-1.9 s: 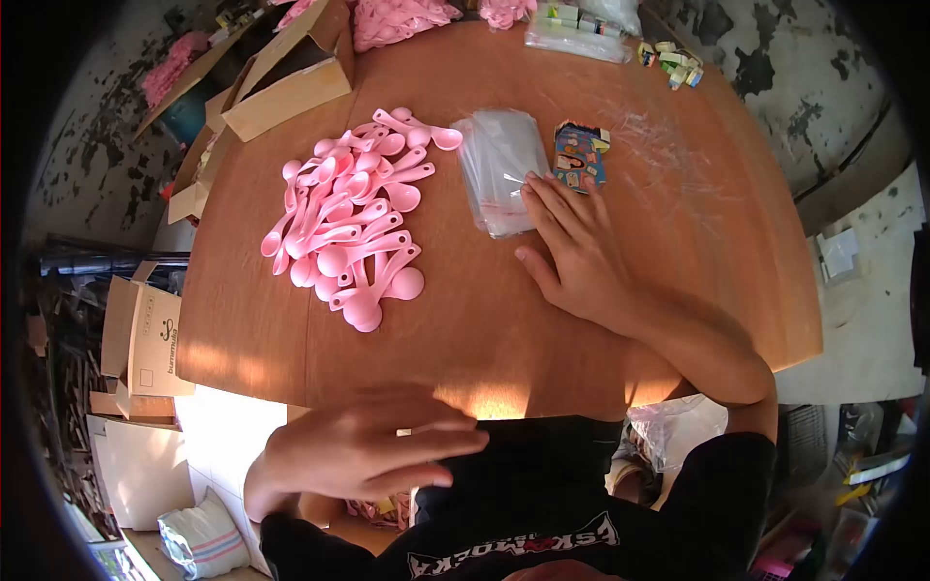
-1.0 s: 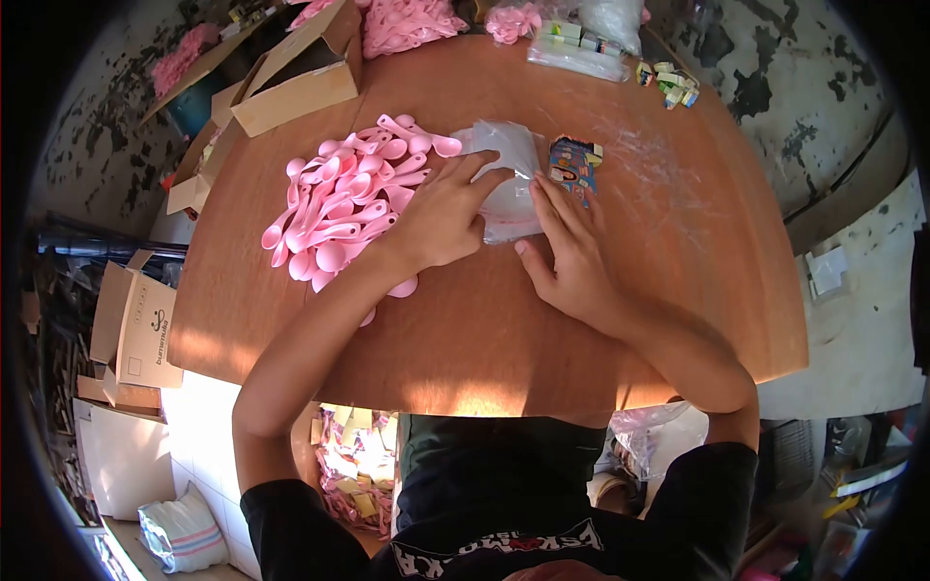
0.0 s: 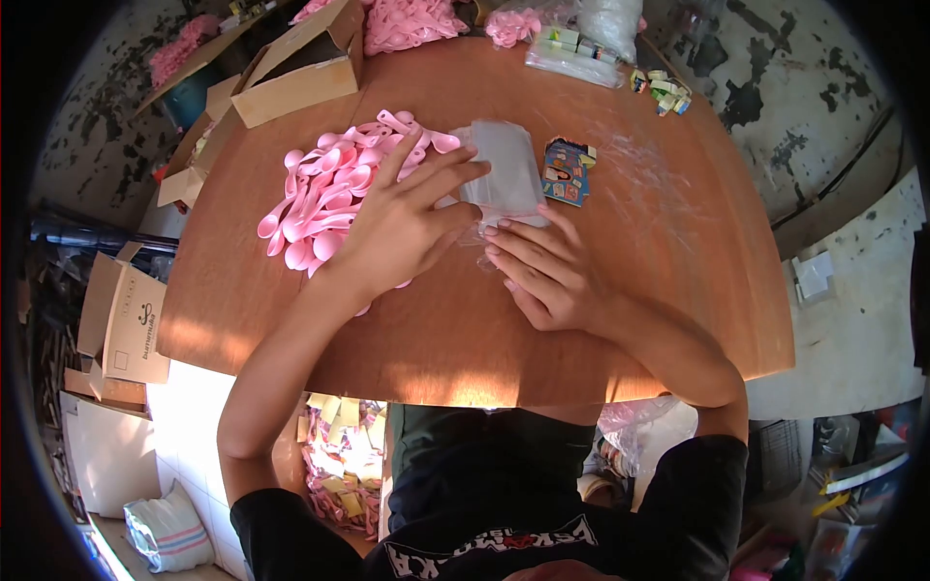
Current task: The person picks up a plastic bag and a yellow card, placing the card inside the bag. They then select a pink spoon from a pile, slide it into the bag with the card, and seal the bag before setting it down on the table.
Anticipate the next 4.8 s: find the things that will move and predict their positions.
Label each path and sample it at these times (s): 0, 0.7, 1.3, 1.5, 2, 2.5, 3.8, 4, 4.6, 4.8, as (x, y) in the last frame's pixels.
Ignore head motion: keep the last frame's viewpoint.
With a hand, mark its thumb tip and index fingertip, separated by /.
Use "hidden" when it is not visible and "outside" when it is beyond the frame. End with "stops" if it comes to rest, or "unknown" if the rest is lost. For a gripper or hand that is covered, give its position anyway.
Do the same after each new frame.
clear plastic bag: (501, 203) (407, 324) (423, 305) (425, 310) (402, 322) (394, 341) (392, 374) (403, 375) (418, 340) (438, 345)
yellow card: (567, 171) (563, 170) (539, 198) (500, 225) (451, 276) (402, 346) (401, 407) (410, 407) (420, 378) (435, 379)
pink plastic spoon: (421, 132) (421, 132) (421, 132) (421, 132) (421, 132) (421, 132) (412, 123) (416, 122) (462, 162) (463, 188)
left hand: (452, 212)/(473, 198) (400, 301)/(413, 293) (429, 295)/(443, 285) (432, 300)/(447, 287) (431, 318)/(450, 312) (428, 329)/(440, 300) (420, 377)/(403, 329) (431, 375)/(413, 327) (444, 340)/(431, 291) (463, 343)/(451, 288)
right hand: (516, 276)/(495, 250) (567, 196)/(565, 185) (602, 187)/(591, 174) (578, 213)/(567, 189) (503, 243)/(498, 226) (449, 345)/(431, 319) (433, 132)/(431, 125) (427, 127)/(429, 116) (463, 166)/(464, 73) (465, 195)/(484, 96)

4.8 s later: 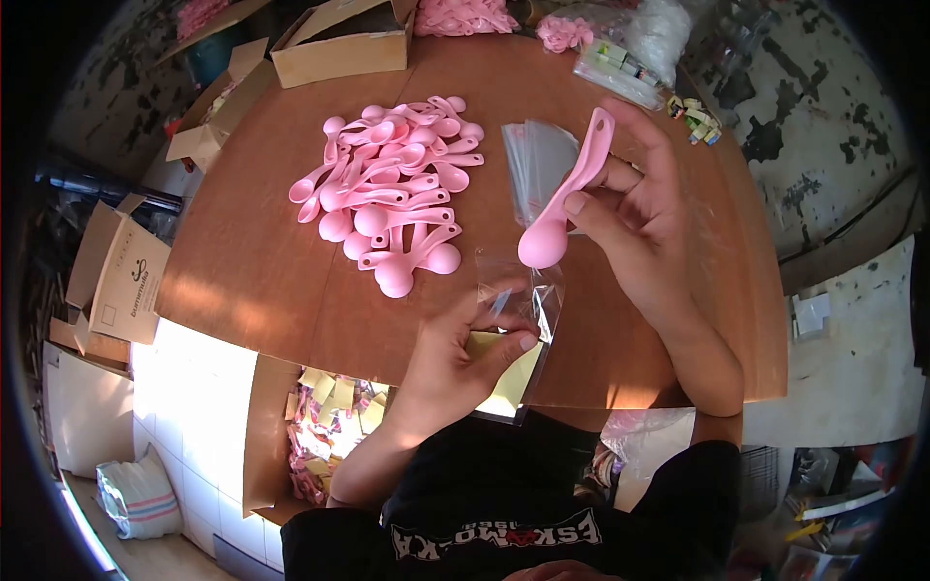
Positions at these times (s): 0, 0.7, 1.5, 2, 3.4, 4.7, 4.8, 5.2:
clear plastic bag: (513, 338) (509, 332) (520, 365) (544, 352) (561, 215) (515, 321) (514, 330) (516, 328)
yellow card: (501, 372) (509, 367) (520, 386) (531, 387) (543, 228) (511, 342) stops
pink plastic spoon: (571, 189) (518, 272) (521, 362) (558, 363) (573, 219) (526, 302) stops
left hand: (529, 338)/(522, 282) (525, 322)/(519, 277) (502, 348)/(516, 326) (525, 364)/(539, 350) (528, 313)/(481, 204) (486, 278)/(492, 263) (480, 284)/(488, 266) (470, 301)/(490, 288)
right hand: (573, 197)/(602, 108) (530, 269)/(534, 194) (545, 324)/(545, 317) (568, 333)/(568, 323) (600, 189)/(601, 181) (553, 281)/(542, 267) (552, 290)/(543, 279) (562, 299)/(547, 297)

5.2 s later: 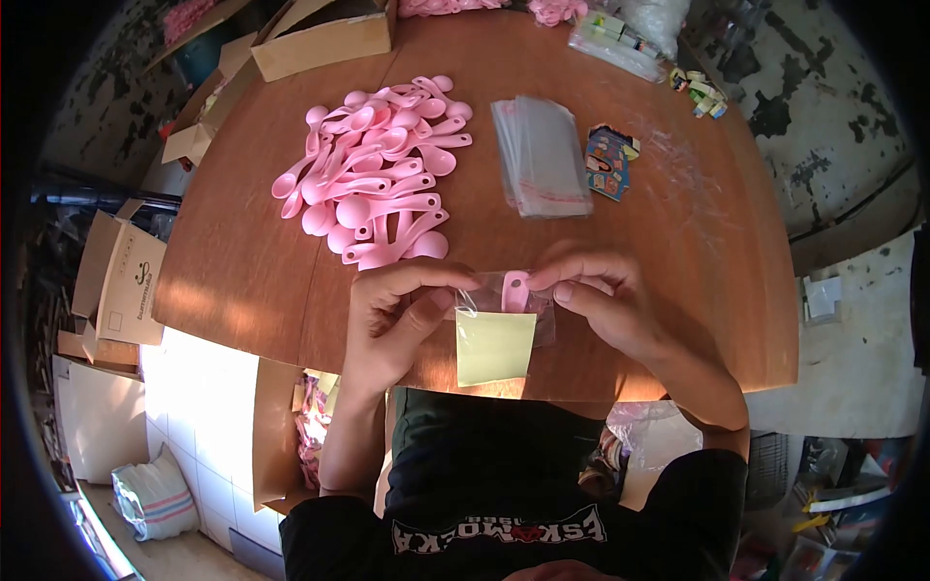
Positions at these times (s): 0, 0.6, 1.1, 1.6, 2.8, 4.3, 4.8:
clear plastic bag: (501, 325) (449, 415) hidden hidden hidden hidden hidden
yellow card: (494, 347) (442, 425) hidden hidden hidden hidden hidden
pink plastic spoon: (514, 302) (459, 406) hidden hidden hidden hidden hidden
clear plastic bag: (543, 157) (543, 157) (543, 157) (561, 163) (481, 326) (449, 339) (480, 346)
yellow card: (607, 163) (607, 163) (607, 163) (607, 163) (615, 163) (490, 272) (475, 356)
left hand: (451, 297)/(471, 282) (431, 427)/(430, 396) (406, 480)/(412, 444) (486, 259)/(530, 231) (472, 310)/(458, 266) (480, 331)/(482, 298) (505, 343)/(502, 303)
right hand: (553, 292)/(536, 290) (539, 346)/(520, 303) (545, 236)/(561, 194) (551, 277)/(542, 242) (631, 171)/(632, 164) (552, 252)/(554, 229) (516, 356)/(500, 334)

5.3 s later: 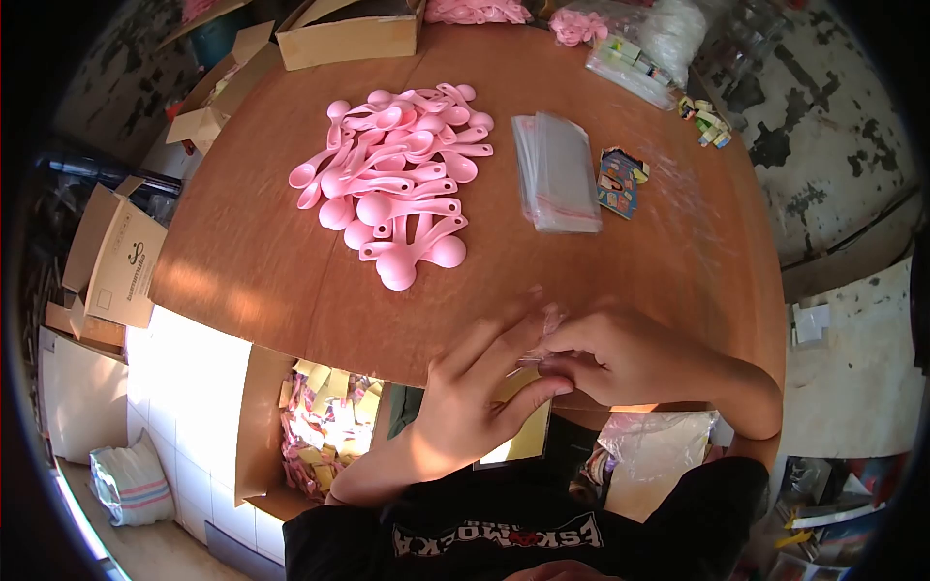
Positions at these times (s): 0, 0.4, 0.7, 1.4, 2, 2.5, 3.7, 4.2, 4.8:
clear plastic bag: (520, 392) (471, 380) (462, 385) (469, 334) (495, 338) (488, 341) (517, 404) (473, 371) (693, 334)
yellow card: (516, 421) (463, 413) (450, 421) (463, 379) (494, 383) (502, 390) (511, 450) (472, 432) (678, 334)
pink plastic spoon: (418, 248) (418, 248) (416, 250) (538, 200) (523, 283) (495, 328) (517, 396) (474, 376) (701, 330)
left hand: (555, 368)/(551, 317) (481, 384)/(475, 345) (470, 396)/(460, 355) (481, 342)/(465, 290) (507, 348)/(490, 288) (490, 328)/(489, 291) (494, 392)/(516, 363) (461, 375)/(442, 323) (533, 407)/(456, 281)
right hand: (551, 375)/(538, 362) (479, 227)/(462, 211) (452, 227)/(440, 214) (617, 160)/(617, 134) (552, 250)/(559, 215) (510, 318)/(510, 306) (671, 297)/(683, 292) (701, 178)/(701, 167) (805, 302)/(794, 274)

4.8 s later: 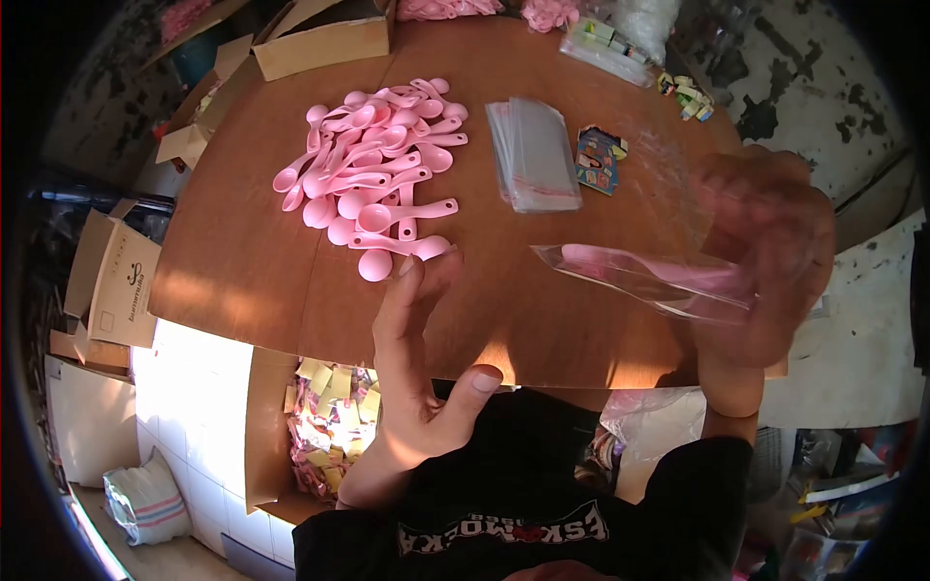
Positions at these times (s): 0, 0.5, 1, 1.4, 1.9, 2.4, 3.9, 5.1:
clear plastic bag: (647, 280) (516, 298) (486, 284) (485, 321) (485, 342) (481, 328) hidden hidden
yellow card: (639, 288) (517, 336) (487, 333) (486, 355) (482, 361) (479, 350) hidden hidden
pink plastic spoon: (647, 270) (525, 307) (491, 296) (485, 306) (485, 311) (483, 300) hidden hidden
clear plastic bag: hidden hidden hidden (531, 156) (531, 156) (531, 156) (573, 156) (487, 298)
left hand: (505, 379)/(418, 258) (522, 333)/(484, 250) (488, 319)/(453, 246) (442, 279)/(447, 259) (435, 297)/(445, 284) (460, 321)/(448, 276) (508, 224)/(573, 182) (454, 286)/(454, 271)
right hand: (771, 233)/(753, 205) (533, 250)/(519, 243) (517, 278)/(497, 248) (510, 285)/(498, 265) (527, 297)/(510, 292) (512, 318)/(503, 285) (547, 231)/(543, 211) (606, 182)/(610, 178)

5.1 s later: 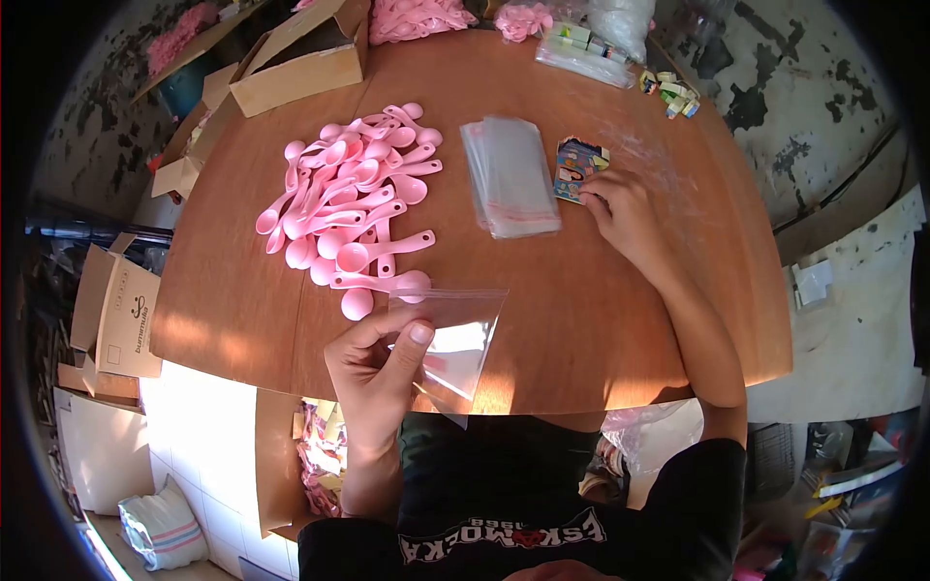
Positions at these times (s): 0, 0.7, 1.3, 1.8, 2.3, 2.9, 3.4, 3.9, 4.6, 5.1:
clear plastic bag: (448, 349) (416, 376) (426, 397) (424, 409) (365, 385) (373, 387) (414, 348) (409, 347) (443, 357) (444, 370)
yellow card: (577, 170) (468, 266) (450, 373) (463, 412) (406, 422) (414, 417) (435, 384) (429, 385) (445, 390) (454, 397)
pink plastic spoon: (384, 248) (384, 248) (384, 248) (384, 248) (381, 250) (397, 224) (506, 260) (464, 306) (482, 253) (477, 266)
left hand: (422, 331)/(423, 315) (422, 335)/(425, 315) (446, 374)/(451, 354) (468, 392)/(463, 359) (422, 404)/(399, 364) (427, 398)/(404, 357) (449, 360)/(426, 312) (447, 365)/(432, 308) (466, 382)/(439, 309) (452, 355)/(451, 309)
right hand: (587, 197)/(591, 192) (530, 226)/(529, 216) (470, 360)/(459, 346) (489, 407)/(476, 392) (411, 253)/(402, 235) (421, 244)/(422, 231) (503, 169)/(478, 180) (446, 245)/(436, 277) (499, 191)/(477, 205) (482, 211)/(467, 224)

